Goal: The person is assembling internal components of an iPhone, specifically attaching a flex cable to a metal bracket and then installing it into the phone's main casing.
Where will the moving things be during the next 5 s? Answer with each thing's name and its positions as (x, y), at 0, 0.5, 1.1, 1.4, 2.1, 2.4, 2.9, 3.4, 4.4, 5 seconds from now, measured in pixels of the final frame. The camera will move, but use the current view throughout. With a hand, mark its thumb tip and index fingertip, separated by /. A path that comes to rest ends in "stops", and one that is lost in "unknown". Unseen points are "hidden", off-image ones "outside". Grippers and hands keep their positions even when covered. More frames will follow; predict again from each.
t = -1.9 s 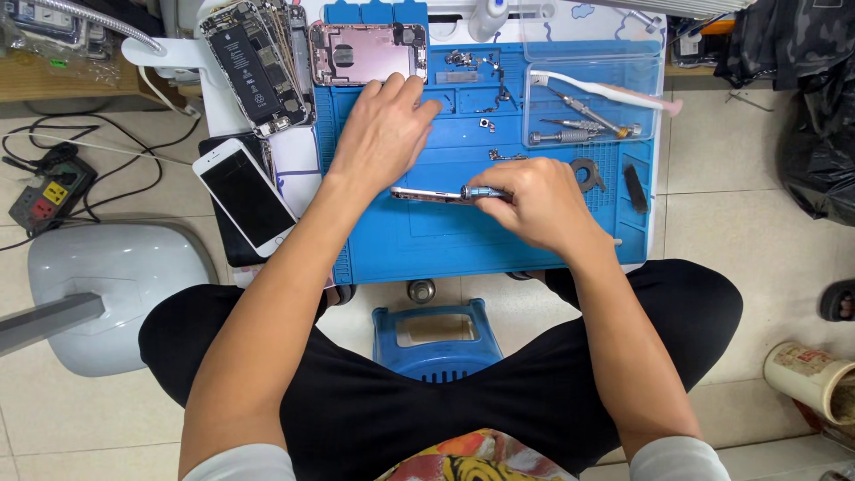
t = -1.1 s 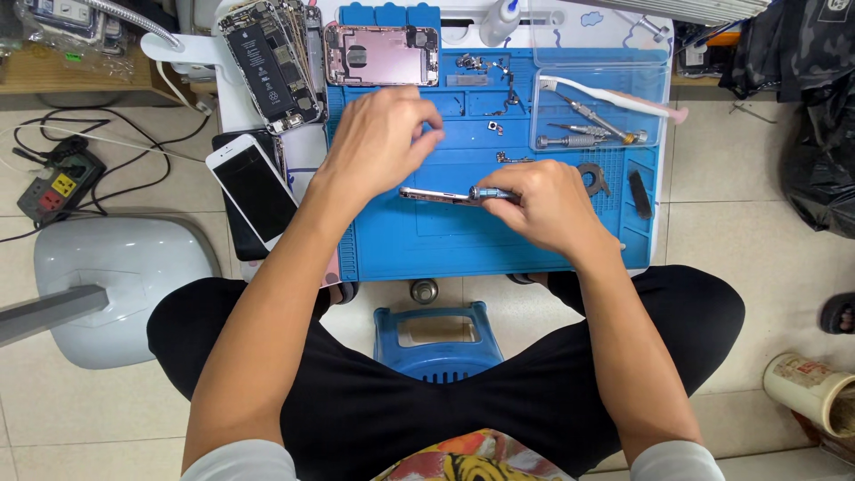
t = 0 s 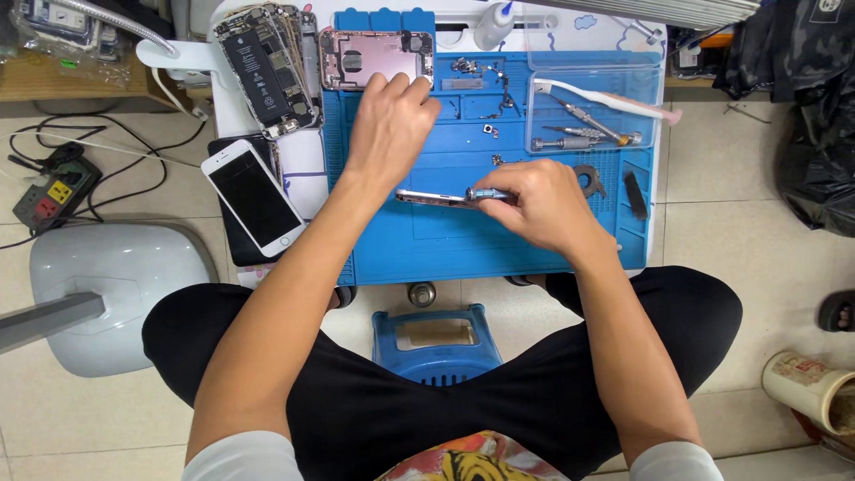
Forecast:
rose gold iPhone casing: (450, 199) (452, 202) (452, 204) (453, 202) (457, 199) (461, 203) (467, 199) stops
blue precision screwdriver: (488, 195) (487, 198) (486, 201) (479, 207) (485, 192) (487, 198) (547, 174) (534, 163) stops
left hand: (411, 111)/(418, 120) (432, 104)/(433, 120) (453, 101)/(447, 97) (424, 148)/(418, 155) (444, 161)/(444, 164) (458, 173)/(456, 172) (463, 175)/(461, 170) (465, 180)/(462, 177) (465, 181)/(464, 179) (466, 181)/(465, 172)
right hand: (484, 198)/(475, 196) (484, 202)/(473, 199) (486, 206)/(475, 200) (487, 208)/(480, 203) (487, 195)/(489, 187) (489, 203)/(488, 193) (565, 142)/(519, 161) (516, 147)/(511, 160) stops

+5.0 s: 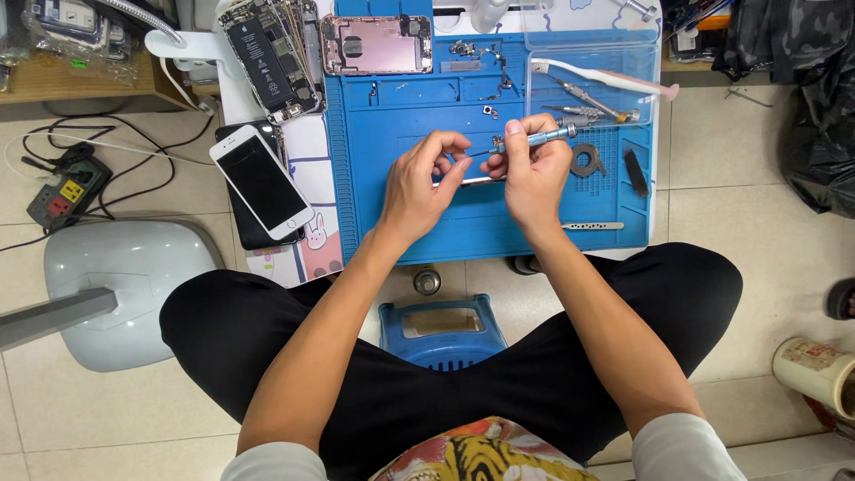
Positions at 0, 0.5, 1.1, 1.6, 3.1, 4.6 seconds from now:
rose gold iPhone casing: (473, 182) (472, 181) (471, 178) (448, 171) stops
blue precision screwdriver: (532, 140) (531, 139) (549, 133) (541, 133) (479, 164) (461, 160)
left hand: (468, 159)/(467, 150) (467, 159)/(465, 155) (467, 156)/(463, 147) (423, 184)/(446, 149) (430, 182)/(452, 161) (431, 183)/(452, 153)
right hand: (513, 122)/(509, 139) (513, 122)/(508, 138) (558, 111)/(535, 126) (531, 123)/(525, 135) (457, 160)/(466, 166) (456, 159)/(455, 155)

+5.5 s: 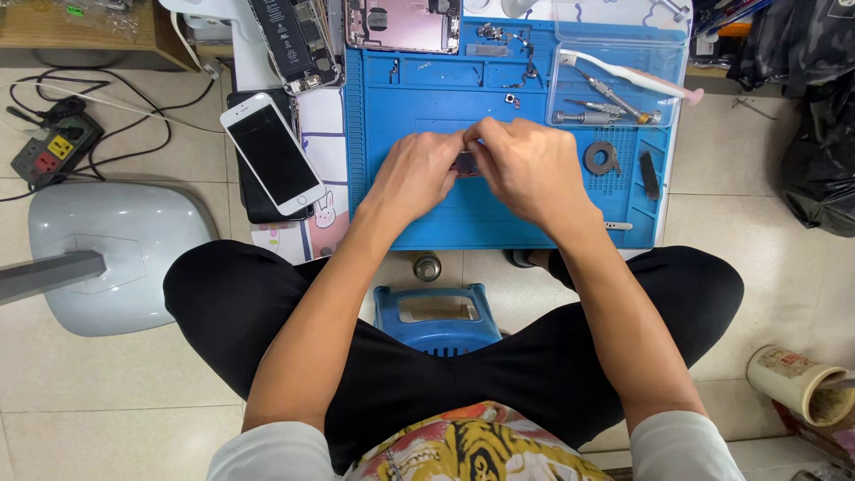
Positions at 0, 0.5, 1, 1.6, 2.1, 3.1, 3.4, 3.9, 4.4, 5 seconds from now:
left hand: (442, 170)/(460, 152) (441, 172)/(463, 138) (448, 170)/(454, 163) (445, 169)/(446, 164) (444, 169)/(451, 159) (444, 171)/(449, 160) (443, 173)/(449, 162) (443, 178)/(456, 165) (444, 178)/(454, 164) (443, 175)/(458, 158)
right hand: (479, 139)/(480, 144) (472, 144)/(478, 145) (474, 151)/(478, 152) (475, 147)/(479, 145) (475, 142)/(480, 144) (477, 148)/(481, 145) (478, 158)/(483, 158) (480, 154)/(486, 157) (476, 160)/(484, 163) (476, 161)/(480, 159)

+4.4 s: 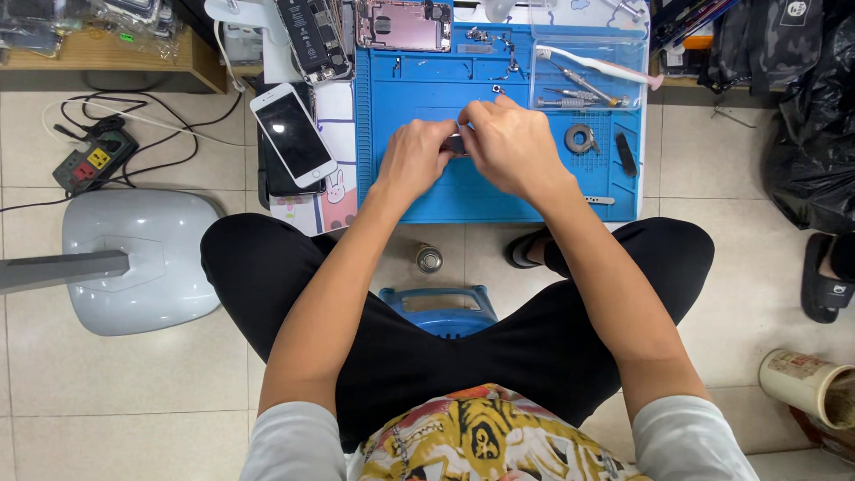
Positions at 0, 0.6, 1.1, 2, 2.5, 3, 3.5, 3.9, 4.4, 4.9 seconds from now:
rose gold iPhone casing: (456, 144) (455, 145) (455, 146) (471, 139) (496, 135) (497, 147) (495, 150) (494, 150) (500, 152) (498, 156)
blue precision screwdriver: hidden hidden hidden (583, 136) (561, 140) (547, 143) (542, 143) (537, 145) (539, 149) (535, 153)
left hand: (442, 155)/(450, 140) (441, 153)/(454, 136) (443, 152)/(448, 144) (452, 154)/(455, 136) (490, 136)/(488, 149) (502, 132)/(490, 168) (493, 139)/(477, 171) (481, 138)/(467, 172) (488, 142)/(476, 170) (482, 145)/(473, 175)
right hand: (468, 128)/(475, 130) (468, 130)/(472, 128) (467, 131)/(470, 129) (623, 106)/(596, 120) (532, 126)/(530, 137) (521, 128)/(515, 136) (515, 127)/(512, 133) (507, 131)/(511, 120) (514, 133)/(519, 121) (510, 138)/(516, 124)

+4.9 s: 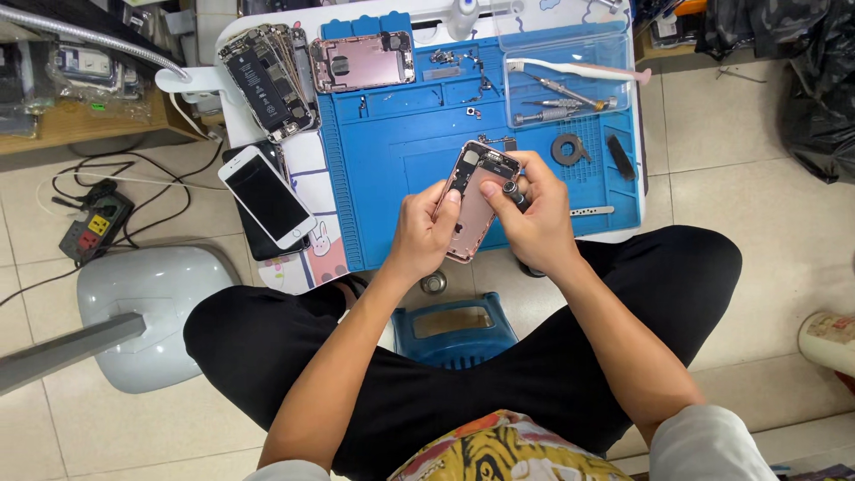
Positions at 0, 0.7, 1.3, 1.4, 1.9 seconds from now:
rose gold iPhone casing: (474, 200) (495, 232) (486, 232) (480, 231) (472, 224)
blue precision screwdriver: (513, 192) (538, 226) (528, 222) (522, 219) (504, 222)
left hand: (456, 192)/(451, 224) (474, 232)/(490, 230) (472, 231)/(490, 225) (465, 231)/(483, 223) (449, 230)/(467, 220)
right hand: (484, 181)/(489, 164) (506, 212)/(513, 193) (500, 208)/(506, 188) (492, 207)/(500, 187) (461, 224)/(486, 180)

